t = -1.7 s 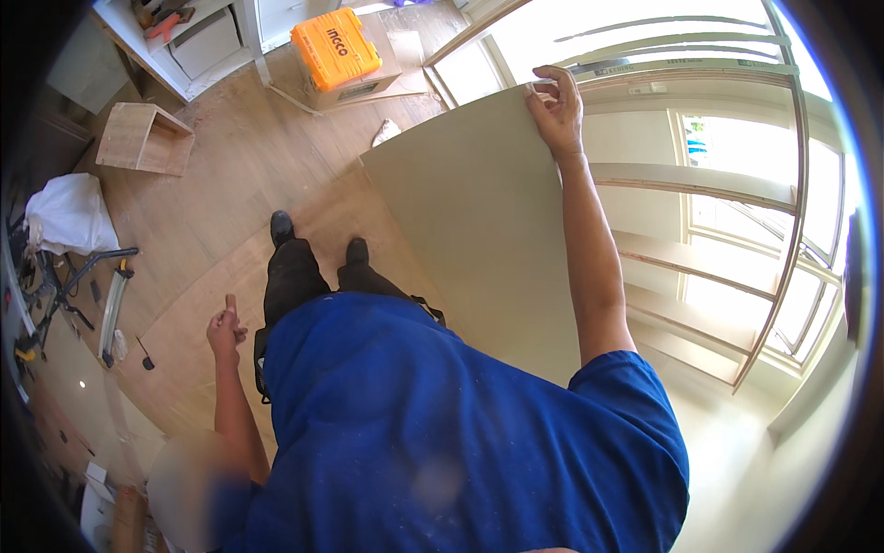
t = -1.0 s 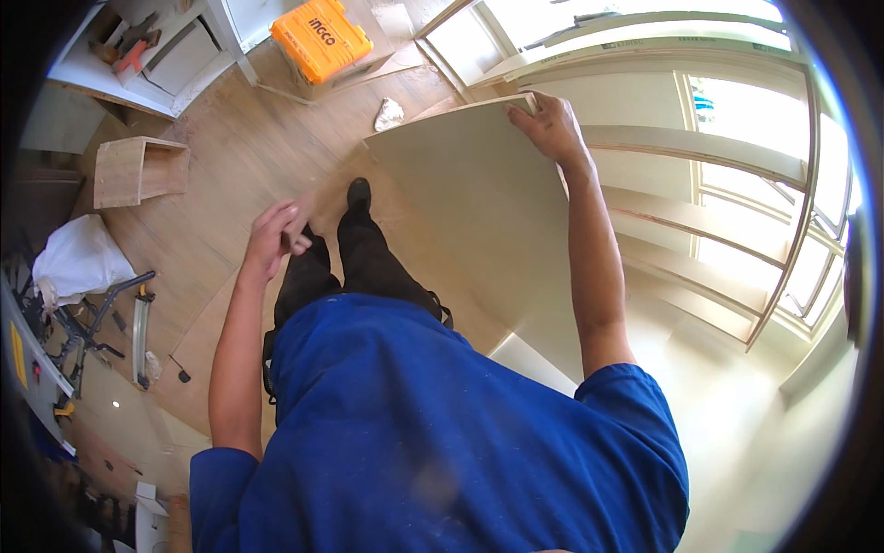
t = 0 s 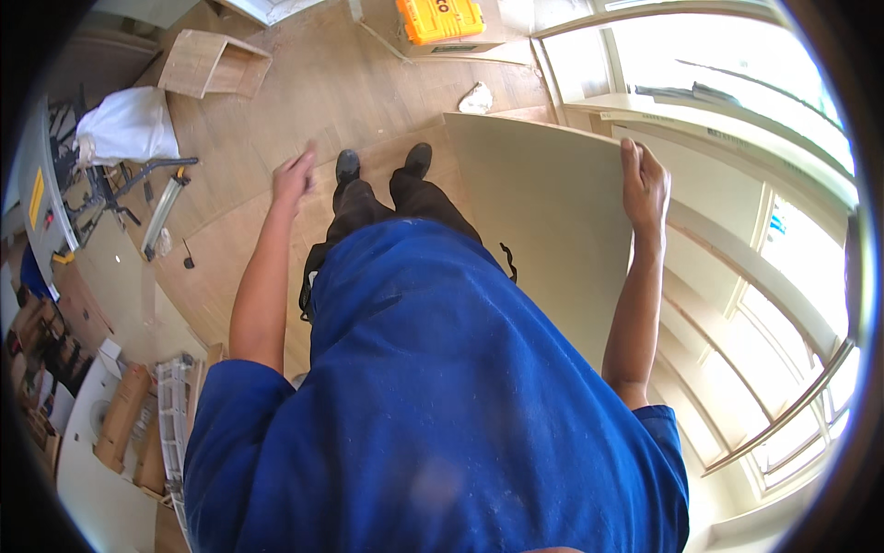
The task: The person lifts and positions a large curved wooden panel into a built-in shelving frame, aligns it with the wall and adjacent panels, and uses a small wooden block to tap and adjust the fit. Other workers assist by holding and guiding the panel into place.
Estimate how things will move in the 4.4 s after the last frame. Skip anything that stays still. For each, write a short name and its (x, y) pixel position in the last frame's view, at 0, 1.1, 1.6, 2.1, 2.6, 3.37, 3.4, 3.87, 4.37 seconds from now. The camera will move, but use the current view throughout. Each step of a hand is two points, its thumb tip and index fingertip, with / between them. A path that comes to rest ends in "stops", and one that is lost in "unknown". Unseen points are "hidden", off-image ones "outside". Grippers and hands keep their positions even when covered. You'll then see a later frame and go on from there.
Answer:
large cream plywood panel: (550, 228) (532, 211) (530, 201) (521, 239) (512, 219) (530, 216) (527, 219) (540, 332) (541, 378)
small wooden block plane: (308, 163) (241, 168) (168, 94) (194, 104) (180, 61) (184, 61) (184, 61) hidden hidden
left hand: (312, 156)/(315, 164) (254, 160)/(255, 158) (203, 104)/(175, 85) (200, 98)/(198, 102) (197, 69)/(184, 76) (208, 85)/(204, 73) (216, 89)/(215, 76) (544, 130)/(590, 122) (566, 241)/(607, 238)
right hand: (626, 139)/(625, 154) (629, 166)/(641, 169) (615, 181)/(634, 175) (601, 194)/(630, 196) (618, 231)/(654, 245) (594, 236)/(620, 242) (595, 226)/(616, 234) (603, 178)/(618, 178) (574, 322)/(595, 349)

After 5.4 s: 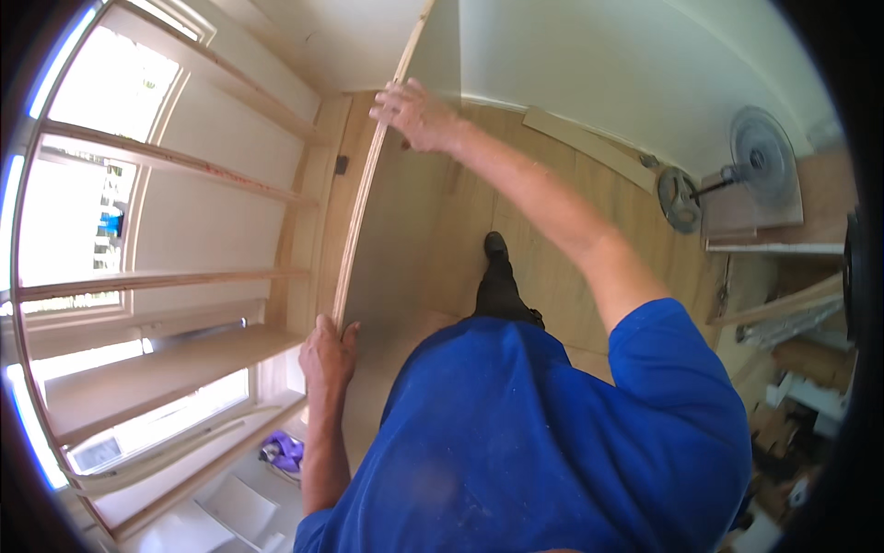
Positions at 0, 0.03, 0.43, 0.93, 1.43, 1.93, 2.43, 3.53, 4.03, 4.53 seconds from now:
large cream plywood panel: (403, 207) (400, 207) (417, 130) (417, 123) (450, 117) (536, 140) (612, 185) (609, 233) (597, 216) (591, 218)
left hand: (355, 329)/(330, 330) (357, 330)/(332, 332) (386, 323)/(367, 319) (375, 330)/(365, 324) (336, 327)/(331, 316) (336, 271)/(339, 255) (383, 188)/(395, 174) (581, 138)/(585, 144) (607, 176)/(609, 177) (608, 194)/(622, 190)
right hand: (405, 136)/(374, 113) (407, 128)/(376, 106) (435, 87)/(431, 78) (438, 74)/(436, 76) (485, 70)/(483, 75) (601, 115)/(599, 117) (683, 204)/(679, 204) (610, 414)/(618, 397) (583, 436)/(601, 426) (592, 420)/(613, 423)

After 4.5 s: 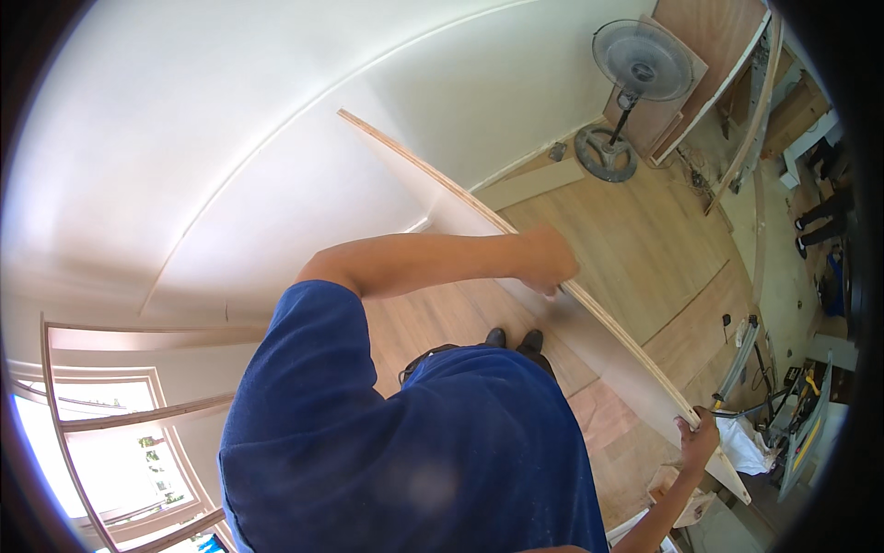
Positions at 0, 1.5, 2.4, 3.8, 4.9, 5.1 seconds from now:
large cream plywood panel: (552, 307) (680, 417) (693, 408) (688, 452) (655, 416) (633, 414)
left hand: (550, 294)/(557, 273) (645, 312)/(653, 295) (678, 347)/(687, 327) (722, 421)/(741, 397) (592, 548)/(591, 547) (580, 545)/(577, 543)
right hand: (679, 426)/(697, 411) (746, 444)/(746, 441) (711, 431)/(719, 431) (734, 448)/(746, 421) (726, 393)/(736, 372) (717, 388)/(720, 369)

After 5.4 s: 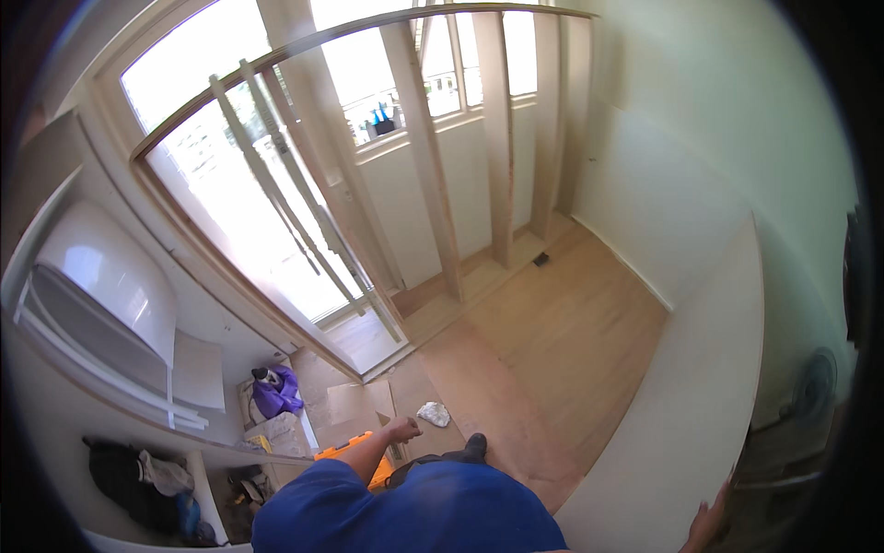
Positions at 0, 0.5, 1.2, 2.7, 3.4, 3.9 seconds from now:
large cream plywood panel: (684, 408) (683, 418) (689, 407) (654, 502) (691, 470) (695, 489)
left hand: (424, 432)/(418, 433) (425, 463)/(422, 469) outside (478, 516)/(479, 509) outside outside
right hand: (706, 505)/(733, 478) (729, 488)/(754, 457) (740, 429)/(758, 404) (667, 544)/(702, 522) (650, 545)/(691, 516) (623, 545)/(657, 511)

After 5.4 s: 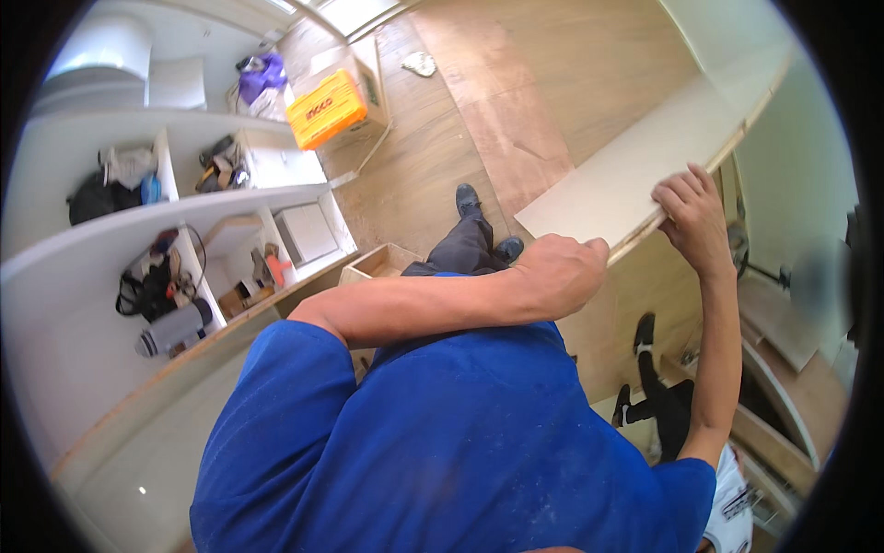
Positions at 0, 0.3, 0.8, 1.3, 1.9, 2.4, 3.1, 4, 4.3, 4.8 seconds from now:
large cream plywood panel: (649, 166) (654, 126) (663, 40) (669, 20) (679, 36) (593, 46) (593, 101) (486, 80) (481, 103) (468, 98)
left hand: (581, 275)/(580, 261) (567, 223)/(562, 212) (481, 128)/(465, 106) (448, 95)/(429, 79) (424, 99)/(408, 85) (428, 93)/(410, 81) (480, 94)/(445, 61) (431, 329)/(434, 332) (397, 310)/(392, 328) (372, 305)/(369, 319)
right hand: (663, 216)/(661, 197) (648, 167)/(649, 150) (563, 87)/(573, 72) (531, 54)/(536, 41) (533, 64)/(531, 33) (607, 28)/(598, 14) (669, 37)/(665, 21) (482, 66)/(465, 51) (517, 43)/(494, 34) (509, 50)/(495, 38)

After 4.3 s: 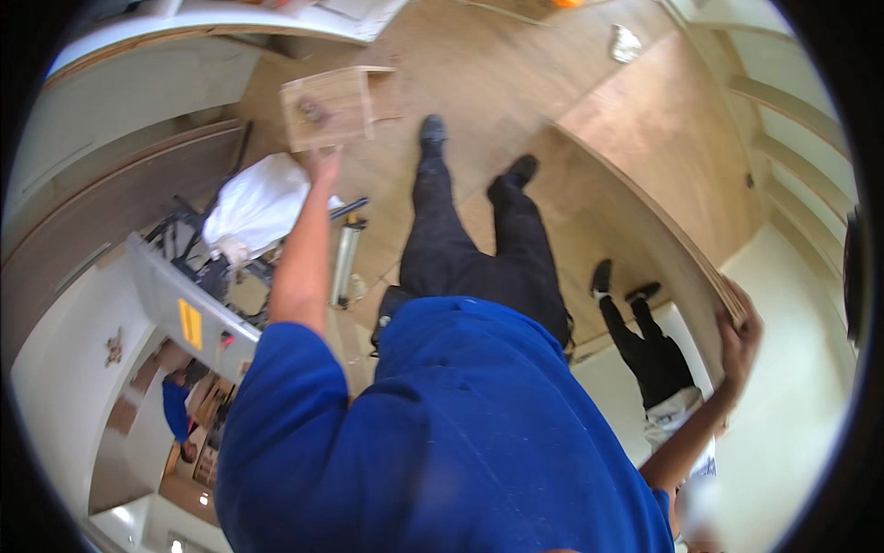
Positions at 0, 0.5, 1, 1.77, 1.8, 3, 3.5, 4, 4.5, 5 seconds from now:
large cream plywood panel: (663, 242) (668, 229) (705, 296) (717, 351) (719, 347) (738, 328) (733, 321) (725, 318) (728, 315) (720, 313)
small wooden block plane: (312, 109) (311, 110) (330, 132) (674, 320) (687, 327) (804, 369) (805, 359) (764, 313) (793, 346) (766, 306)
left hand: (344, 144)/(318, 147) (322, 102)/(303, 108) (331, 111)/(331, 116) (601, 239)/(580, 207) (612, 244)/(591, 210) (722, 298)/(679, 257) (732, 313)/(688, 280) (671, 255)/(639, 242) (722, 311)/(674, 273) (681, 252)/(640, 222)
right hand: (719, 308)/(728, 281) (716, 314)/(726, 292) (697, 334)/(745, 321) (697, 311)/(711, 293) (697, 310)/(710, 290) (697, 330)/(705, 298) (695, 334)/(703, 299) (692, 339)/(696, 307) (689, 338)/(696, 302) (682, 342)/(690, 307)

